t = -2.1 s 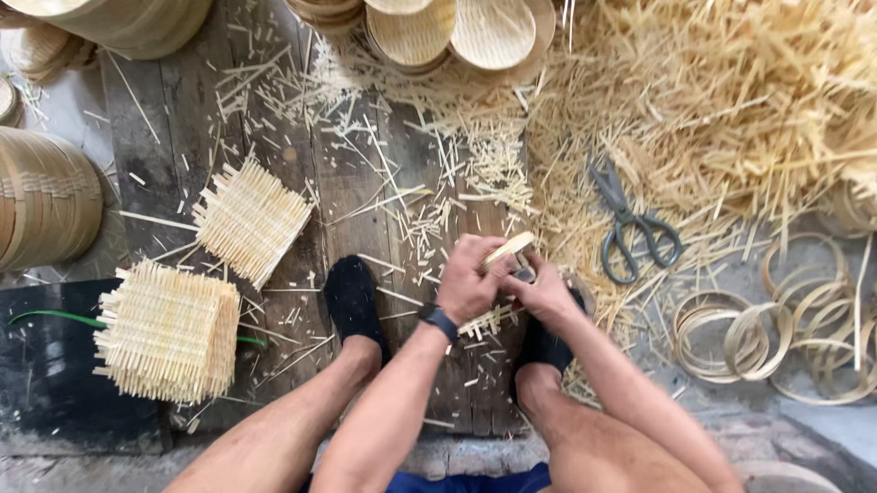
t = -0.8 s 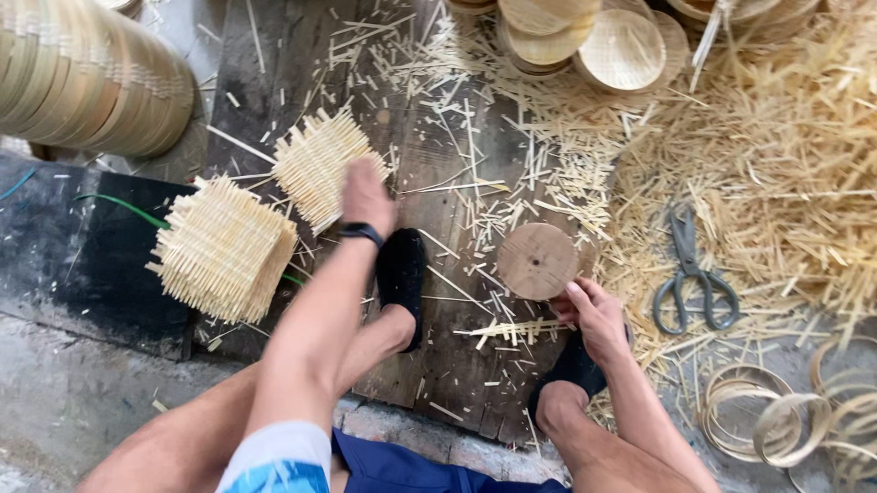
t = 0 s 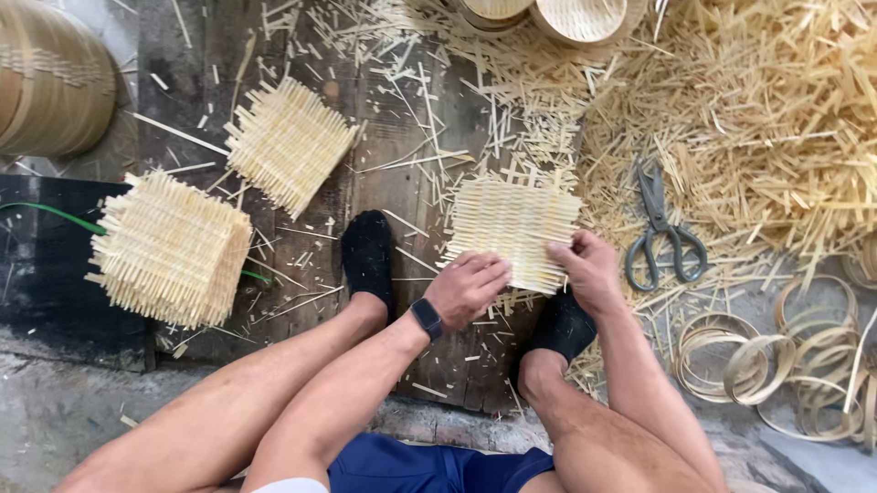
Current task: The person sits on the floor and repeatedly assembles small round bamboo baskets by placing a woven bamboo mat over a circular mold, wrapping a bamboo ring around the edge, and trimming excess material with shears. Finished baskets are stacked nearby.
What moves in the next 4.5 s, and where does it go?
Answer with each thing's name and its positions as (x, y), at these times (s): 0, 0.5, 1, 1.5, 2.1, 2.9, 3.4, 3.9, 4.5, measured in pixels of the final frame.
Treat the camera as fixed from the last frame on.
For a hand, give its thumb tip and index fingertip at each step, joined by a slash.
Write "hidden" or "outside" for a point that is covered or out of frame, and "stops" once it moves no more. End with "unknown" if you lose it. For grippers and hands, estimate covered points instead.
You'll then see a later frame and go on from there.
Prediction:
woven bamboo mat: (511, 233) (531, 234) (608, 241) stops
thin bamboo ring: (758, 368) (758, 368) (792, 370) (853, 353) (684, 240) (627, 304) (642, 338) (653, 250) (568, 268)
left hand: (501, 287)/(514, 268) (467, 233)/(460, 225) (432, 191)/(420, 181) (490, 169)/(483, 155) (606, 207)/(622, 210) (596, 192)/(602, 226) (626, 197)/(606, 258) (576, 173)/(585, 198) (540, 192)/(530, 208)
right hand: (551, 245)/(553, 236) (544, 248)/(550, 236) (745, 349)/(765, 354) (794, 349)/(799, 351) (801, 325)/(777, 324) (652, 276)/(654, 260) (644, 276)/(638, 266) (749, 237)/(695, 245) (621, 197)/(630, 239)

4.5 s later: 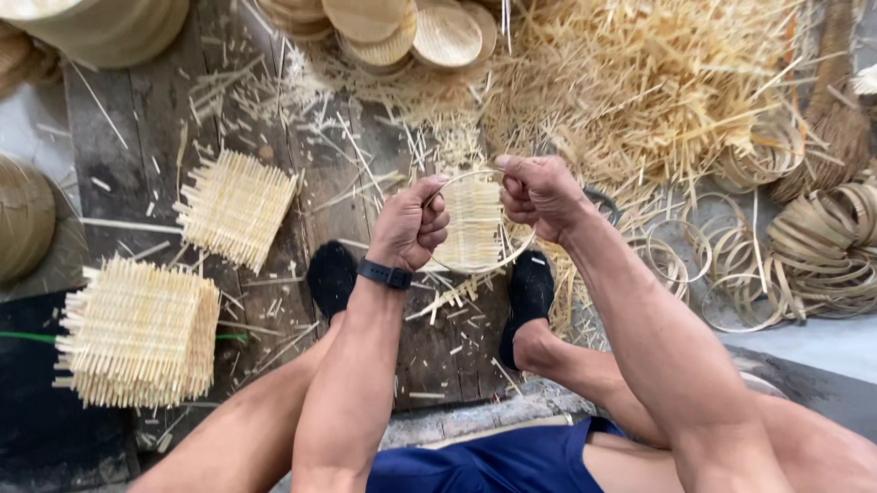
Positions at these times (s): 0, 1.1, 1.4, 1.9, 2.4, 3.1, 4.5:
grey metal shears: (598, 201) (598, 201) (598, 201) (598, 201) (598, 201) (598, 201) (555, 214)
woven bamboo mat: (466, 222) (466, 222) (466, 222) (448, 231) (453, 228) (451, 234) (457, 216)
thin bamboo ring: (476, 220) (434, 225) (437, 227) (438, 230) (446, 225) (450, 226) (463, 199)
left hand: (438, 176)/(436, 191) (399, 229)/(396, 225) (403, 232)/(396, 227) (437, 195)/(436, 195) (442, 191)/(441, 192) (450, 191)/(443, 196) (470, 235)/(475, 205)
right hand: (496, 156)/(516, 186) (469, 219)/(474, 215) (472, 221)/(478, 218) (471, 224)/(476, 220) (445, 262)/(440, 281) (475, 210)/(477, 212) (555, 248)/(561, 233)

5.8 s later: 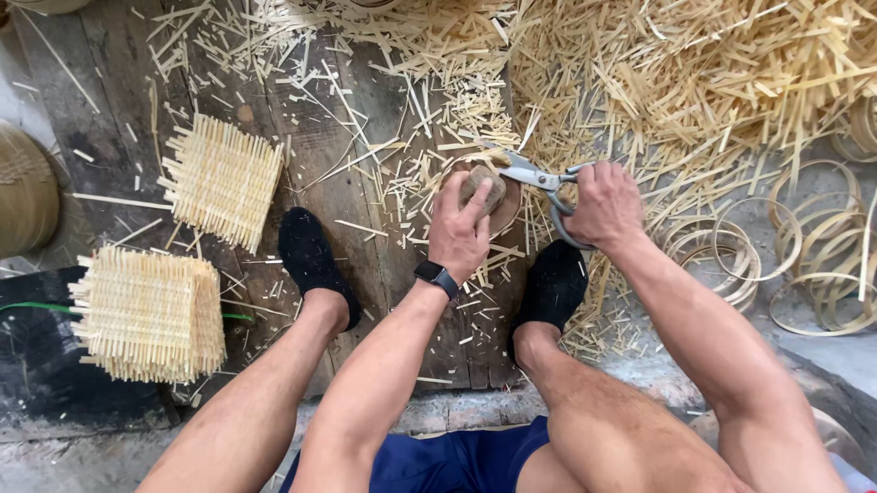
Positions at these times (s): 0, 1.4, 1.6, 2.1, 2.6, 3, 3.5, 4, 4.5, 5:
round wooden mold with block handle: (481, 200) (476, 204) (481, 206) (476, 204) (483, 206) (481, 209) (481, 211) (496, 222) (490, 215) (485, 212)
grey metal shears: (551, 185) (560, 200) (545, 191) (554, 192) (566, 192) (558, 189) (564, 187) (631, 162) stops
woven bamboo mat: (480, 197) (474, 199) (478, 202) (475, 200) (481, 205) (478, 209) (478, 210) (498, 210) (488, 219) (484, 213)
thin bamboo ring: (480, 199) (475, 203) (478, 205) (475, 204) (482, 205) (479, 208) (479, 210) (500, 209) (489, 218) (484, 213)
left hand: (483, 216)/(488, 177) (503, 225)/(463, 176) (501, 231)/(477, 176) (487, 229)/(487, 176) (472, 236)/(501, 196) (464, 235)/(503, 208) (459, 241)/(503, 212) (489, 187)/(490, 179) (451, 195)/(461, 195) (454, 236)/(461, 231)
right hand: (573, 202)/(601, 185) (566, 207)/(598, 207) (570, 207)/(599, 190) (578, 196)/(593, 191) (581, 199)/(600, 187) (584, 195)/(600, 192) (595, 201)/(606, 200) (531, 211)/(531, 200) (523, 219)/(520, 225) (519, 226)/(517, 240)

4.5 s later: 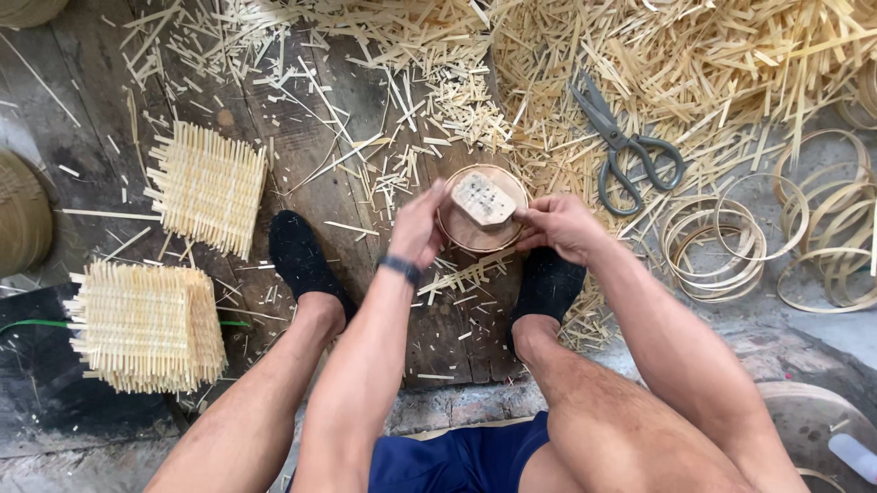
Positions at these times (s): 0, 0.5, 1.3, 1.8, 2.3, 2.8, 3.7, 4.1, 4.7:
round wooden mold with block handle: (482, 207) (477, 203) (519, 232) (463, 213) (458, 199) hidden hidden hidden hidden
woven bamboo mat: (482, 210) (478, 204) (392, 11) outside outside hidden hidden hidden hidden
thin bamboo ring: (482, 210) (477, 205) (387, 11) outside hidden hidden hidden hidden hidden
woven bamboo mat: hidden hidden (206, 185) (206, 185) (185, 173) (447, 201) (455, 206) (470, 202) (467, 191)
woven bamboo mat: hidden hidden hidden hidden (215, 161) (464, 186) (183, 160) stops
thin bamboo ring: (761, 216) (761, 216) (761, 216) (761, 216) (761, 216) (761, 216) (761, 216) (761, 216) (671, 181)
left hand: (441, 189)/(452, 188) (447, 230)/(454, 224) (298, 44)/(331, 35) (432, 193)/(433, 187) (230, 200)/(221, 202) (438, 256)/(447, 236) (417, 220)/(406, 210) (431, 219)/(414, 195) (500, 232)/(503, 184)
right hand: (516, 210)/(513, 216) (513, 216)/(511, 231) (535, 242)/(524, 221) (494, 213)/(488, 210) (507, 211)/(499, 217) (539, 181)/(519, 185) (503, 218)/(514, 210) (566, 210)/(574, 199) (747, 222)/(734, 223)

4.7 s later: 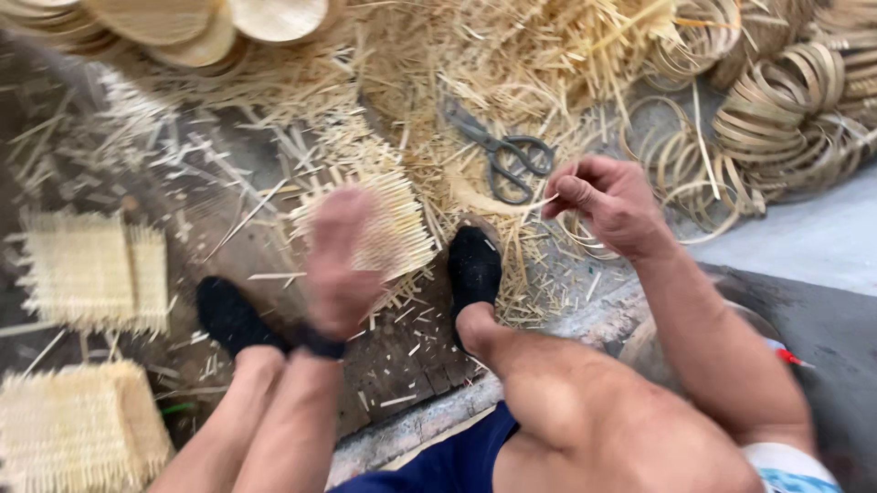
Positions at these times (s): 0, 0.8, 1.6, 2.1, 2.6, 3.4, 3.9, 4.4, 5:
woven bamboo mat: (373, 226) (373, 226) (373, 226) (373, 226) (373, 226) (373, 226) (364, 239) (374, 230) (382, 242)
thin bamboo ring: (510, 171) (423, 345) (314, 268) (345, 248) (365, 242) (370, 242) (369, 248) (375, 238) (383, 244)
left hand: (385, 250)/(368, 208) (294, 215)/(344, 293) (244, 223)/(261, 249) (279, 225)/(295, 249) (326, 252)/(322, 244) (332, 253)/(324, 250) (327, 247)/(322, 252) (352, 201)/(350, 198) (361, 200)/(357, 214)
right hand: (568, 184)/(562, 188) (361, 291)/(375, 282) (324, 242)/(333, 257) (369, 179)/(382, 207) (394, 222)/(397, 211) (397, 219)/(399, 210) (395, 225)/(398, 217) (376, 276)/(382, 293) (388, 206)/(400, 216)

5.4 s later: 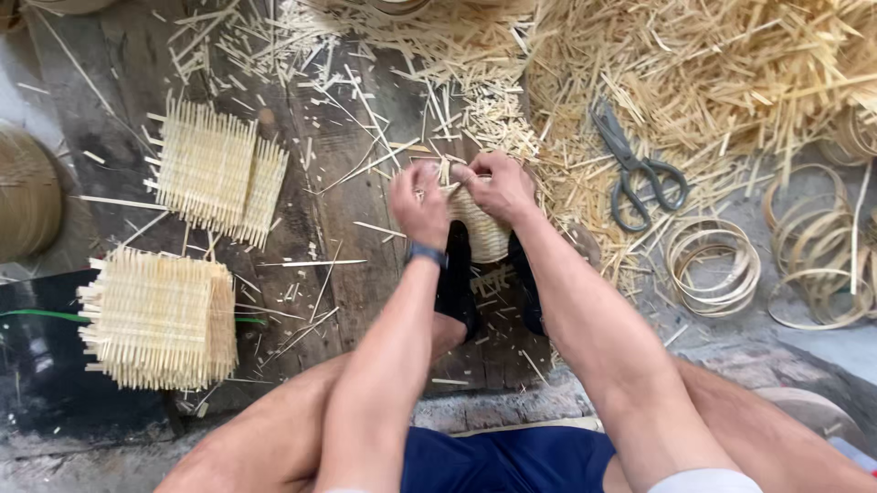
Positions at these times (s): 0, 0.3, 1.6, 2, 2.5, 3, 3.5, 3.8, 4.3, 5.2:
grey metal shears: (634, 168) (634, 168) (604, 227) (557, 201) (561, 193) (556, 192) (551, 190) (547, 195) (548, 195) (564, 192)
woven bamboo mat: (478, 216) (470, 217) (529, 200) stops
thin bamboo ring: (477, 216) (468, 217) (494, 201) (488, 199) (493, 203) (499, 205) (499, 208) (503, 211) (500, 209) (496, 208)
left hand: (450, 168)/(440, 170) (444, 186)/(446, 189) (507, 226)/(501, 167) (513, 216)/(478, 179) (504, 227)/(492, 178) (501, 234)/(510, 190) (512, 237)/(520, 205) (500, 245)/(520, 223) (501, 231)/(504, 186) (503, 242)/(524, 208)
right hand: (461, 167)/(473, 174) (450, 177)/(465, 179) (601, 232)/(624, 232) (571, 205)/(594, 199) (585, 201)/(602, 191) (577, 208)/(607, 187) (583, 203)/(605, 190) (580, 209)/(606, 187) (580, 208)/(600, 193) (588, 201)/(607, 199)

